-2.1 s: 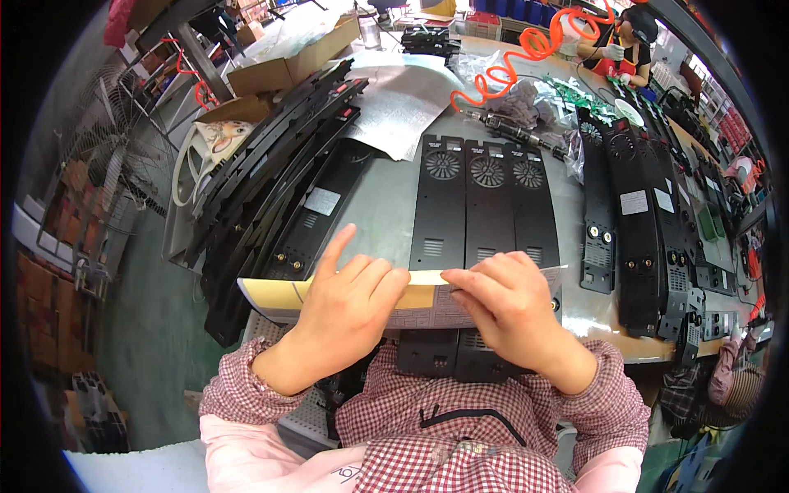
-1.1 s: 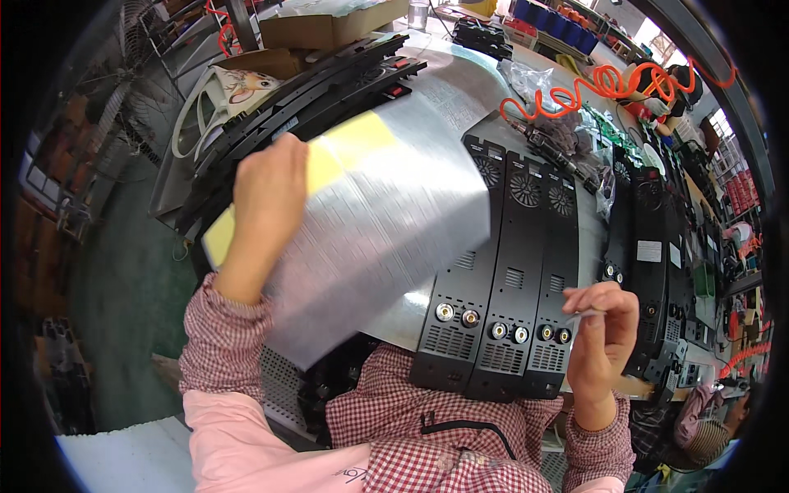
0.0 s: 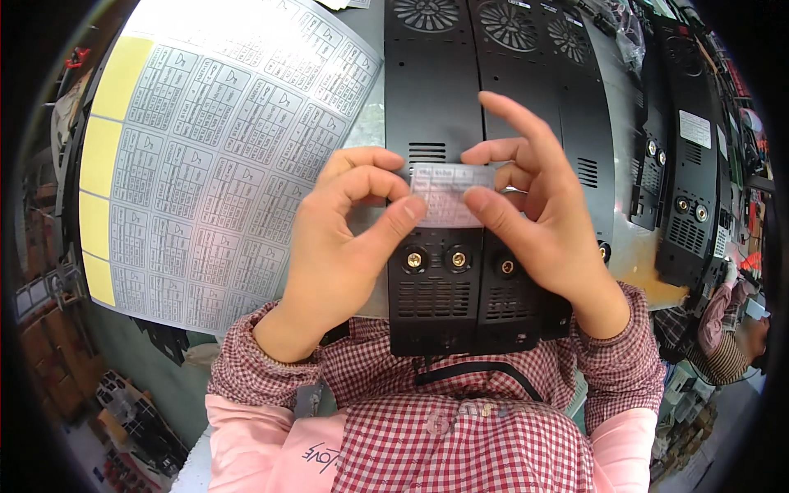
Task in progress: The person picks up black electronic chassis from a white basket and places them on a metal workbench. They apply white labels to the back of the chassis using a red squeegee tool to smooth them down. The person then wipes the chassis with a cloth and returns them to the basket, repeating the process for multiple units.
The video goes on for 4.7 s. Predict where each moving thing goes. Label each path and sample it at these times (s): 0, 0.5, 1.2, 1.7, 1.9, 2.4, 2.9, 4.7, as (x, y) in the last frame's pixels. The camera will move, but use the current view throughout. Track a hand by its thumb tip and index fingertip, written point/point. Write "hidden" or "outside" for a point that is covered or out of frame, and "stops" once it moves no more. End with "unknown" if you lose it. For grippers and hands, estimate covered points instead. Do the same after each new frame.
silver label sheet with yellow backing: (222, 160) (222, 160) (222, 160) (222, 160) (222, 160) (222, 160) (222, 160) (291, 149)
silver rating label: (451, 195) (435, 121) (433, 113) (433, 115) (433, 115) (432, 115) (432, 116) hidden
left hand: (418, 208)/(407, 202) (401, 129)/(391, 128) (401, 120)/(389, 120) (403, 124)/(388, 126) (404, 124)/(390, 126) (403, 123)/(387, 127) (401, 124)/(387, 128) (84, 84)/(95, 84)
right hand: (475, 195)/(482, 116) (463, 121)/(477, 71) (455, 117)/(464, 63) (456, 118)/(466, 60) (454, 118)/(462, 59) stops

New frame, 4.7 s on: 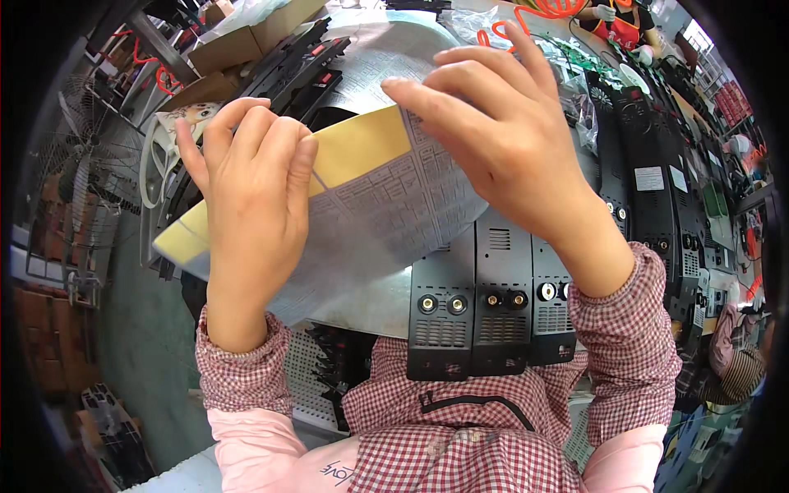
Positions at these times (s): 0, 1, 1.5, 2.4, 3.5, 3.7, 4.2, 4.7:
silver label sheet with yellow backing: (351, 216) (318, 239) (318, 239) (318, 239) (318, 239) (318, 239) (315, 258) (393, 331)
silver rating label: hidden (517, 223) (483, 215) (483, 219) (484, 217) (495, 211) stops
left hand: (311, 140)/(299, 140) (493, 222)/(487, 216) (468, 218)/(457, 220) (466, 223)/(454, 223) (505, 282)/(518, 249) (435, 238)/(443, 207) (314, 269)/(276, 241) (389, 358)/(290, 225)
right hand: (440, 125)/(394, 94) (517, 194)/(514, 183) (505, 208)/(515, 175) (501, 212)/(507, 179) (530, 190)/(533, 172) (530, 192)/(527, 180) (336, 184)/(353, 158) (502, 369)/(487, 338)

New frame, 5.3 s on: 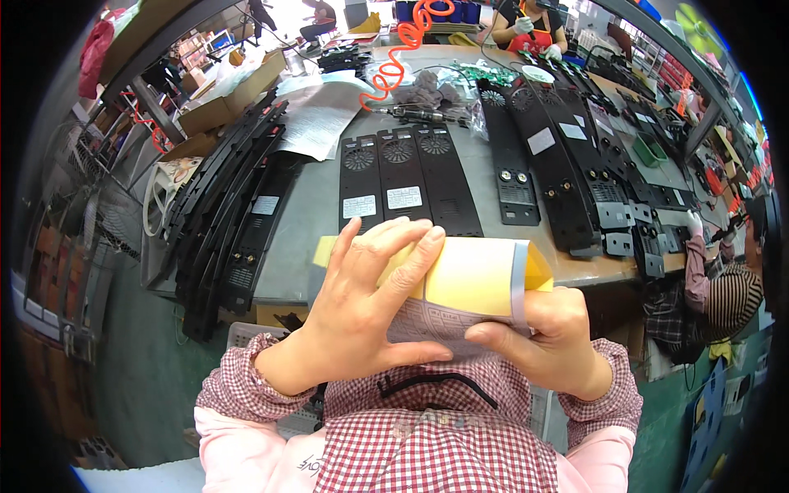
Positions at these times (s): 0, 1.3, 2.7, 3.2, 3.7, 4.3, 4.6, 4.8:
silver label sheet with yellow backing: (450, 296) (468, 367) (471, 330) (449, 341) (451, 336) (372, 213) (295, 194) (295, 194)
silver rating label: hidden hidden hidden (427, 289) (426, 267) (513, 219) (481, 214) (461, 206)
left hand: (440, 354)/(440, 238) (453, 372)/(471, 336) (324, 314)/(335, 303) (422, 281)/(419, 288) (403, 258)/(416, 271) (239, 184)/(250, 182) (209, 189)/(185, 188) (375, 200)/(372, 181)
right hand: (468, 338)/(472, 306) (492, 364)/(504, 329) (643, 280)/(641, 273) (472, 284)/(467, 245) (440, 269)/(418, 237) (517, 209)/(519, 196) (491, 202)/(487, 188) (468, 200)/(460, 186)

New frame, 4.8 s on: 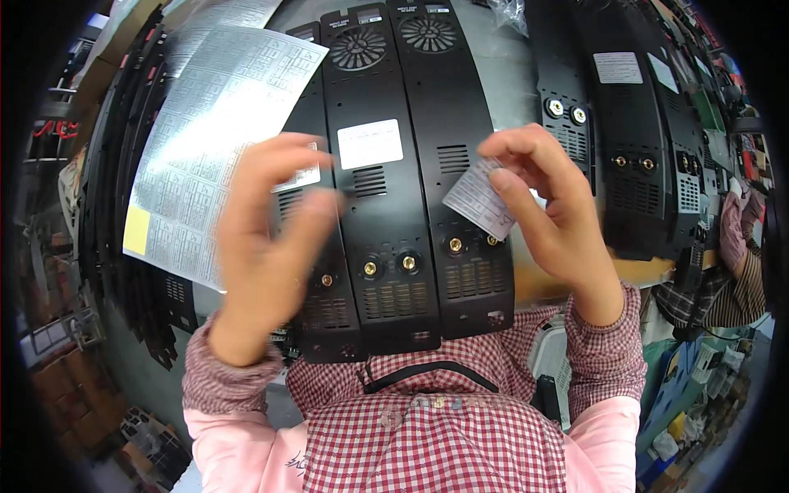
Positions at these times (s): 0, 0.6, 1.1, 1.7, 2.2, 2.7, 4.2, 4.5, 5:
silver rating label: (483, 197) (452, 127) (448, 127) (446, 127) (448, 129) (446, 129) (448, 130) (449, 124) (454, 126)
left hand: (305, 198)/(291, 158) (426, 143)/(415, 142) (417, 139)/(402, 141) (416, 141)/(401, 143) (416, 142)/(401, 145) (415, 142)/(400, 143) (437, 154)/(431, 101) (480, 194)/(477, 129) (357, 170)/(347, 120)
right hand: (498, 182)/(486, 154) (477, 120)/(493, 73) (472, 120)/(495, 69) (471, 117)/(489, 61) (475, 118)/(487, 61) (479, 119)/(489, 62) (493, 112)/(500, 56) (515, 108)/(519, 60) (514, 222)/(523, 184)

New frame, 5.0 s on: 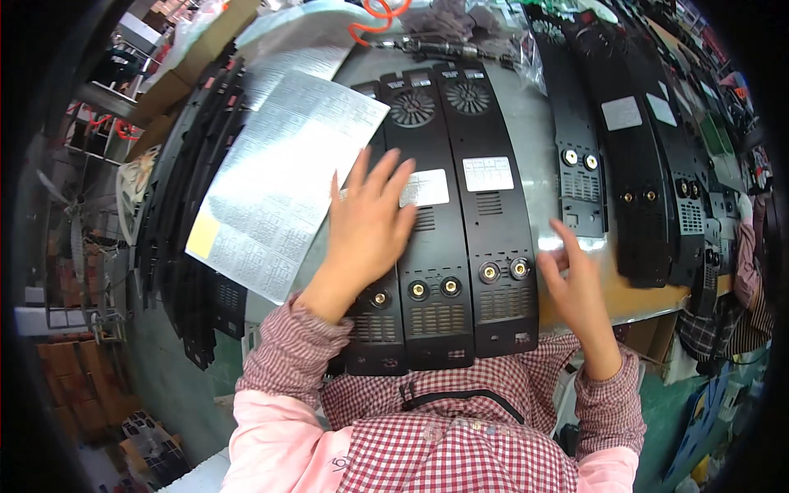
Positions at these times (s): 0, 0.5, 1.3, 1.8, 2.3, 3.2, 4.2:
silver label sheet with yellow backing: (284, 179) (249, 181) (261, 153) stops
black chassis panel with fan grille: (376, 302) (376, 302) (376, 302) (376, 302) (376, 302) (376, 302) (354, 237)
black chassis panel with fan grille: (573, 123) (573, 123) (571, 113) (592, 117) (592, 193) (570, 137) (570, 137)
black chassis panel with white label: (629, 139) (629, 139) (629, 139) (629, 139) (604, 109) (638, 128) (638, 128)
clear plastic bag of switches: (530, 62) (530, 62) (530, 62) (530, 62) (530, 65) (567, 86) (525, 68)
left hand: (411, 209)/(404, 167) (324, 183)/(300, 162) (368, 178)/(348, 147) (549, 115)/(541, 87) (458, 53)/(467, 45) (560, 84)/(565, 73) (348, 122)/(328, 101)
right hand: (540, 257)/(548, 225) (526, 262)/(542, 235) (550, 174)/(563, 136) (606, 157)/(604, 124) (626, 161)/(622, 140) (543, 131)/(555, 97) (493, 98)/(504, 66)

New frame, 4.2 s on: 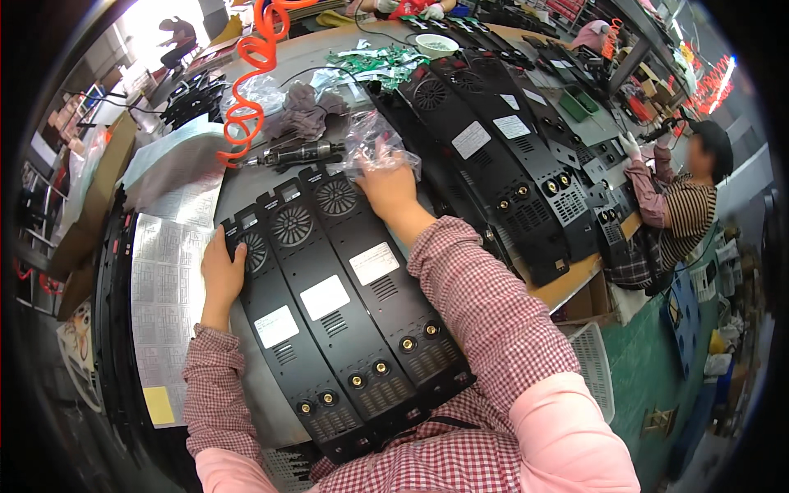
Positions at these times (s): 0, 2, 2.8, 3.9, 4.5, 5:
silver rating label: (276, 327) (320, 468) (316, 474) (318, 465) (283, 350) (565, 119)
black chassis panel with fan grille: (284, 349) outside outside outside (303, 438) (589, 153)
clear plastic bag of switches: (377, 142) hidden hidden (370, 161) stops
red rocker switch: hidden (212, 443) (206, 432) (185, 405) (49, 136) (571, 41)
left hand: (241, 246)/(217, 229) (185, 451)/(160, 385) (197, 467)/(152, 380) (206, 459)/(186, 420) (101, 304)/(124, 270) (302, 298)/(275, 271)
right hand: (356, 180)/(358, 147) (252, 433)/(186, 464) (261, 418)/(161, 447) (283, 467)/(251, 390) (402, 415)/(385, 383) (599, 179)/(594, 165)

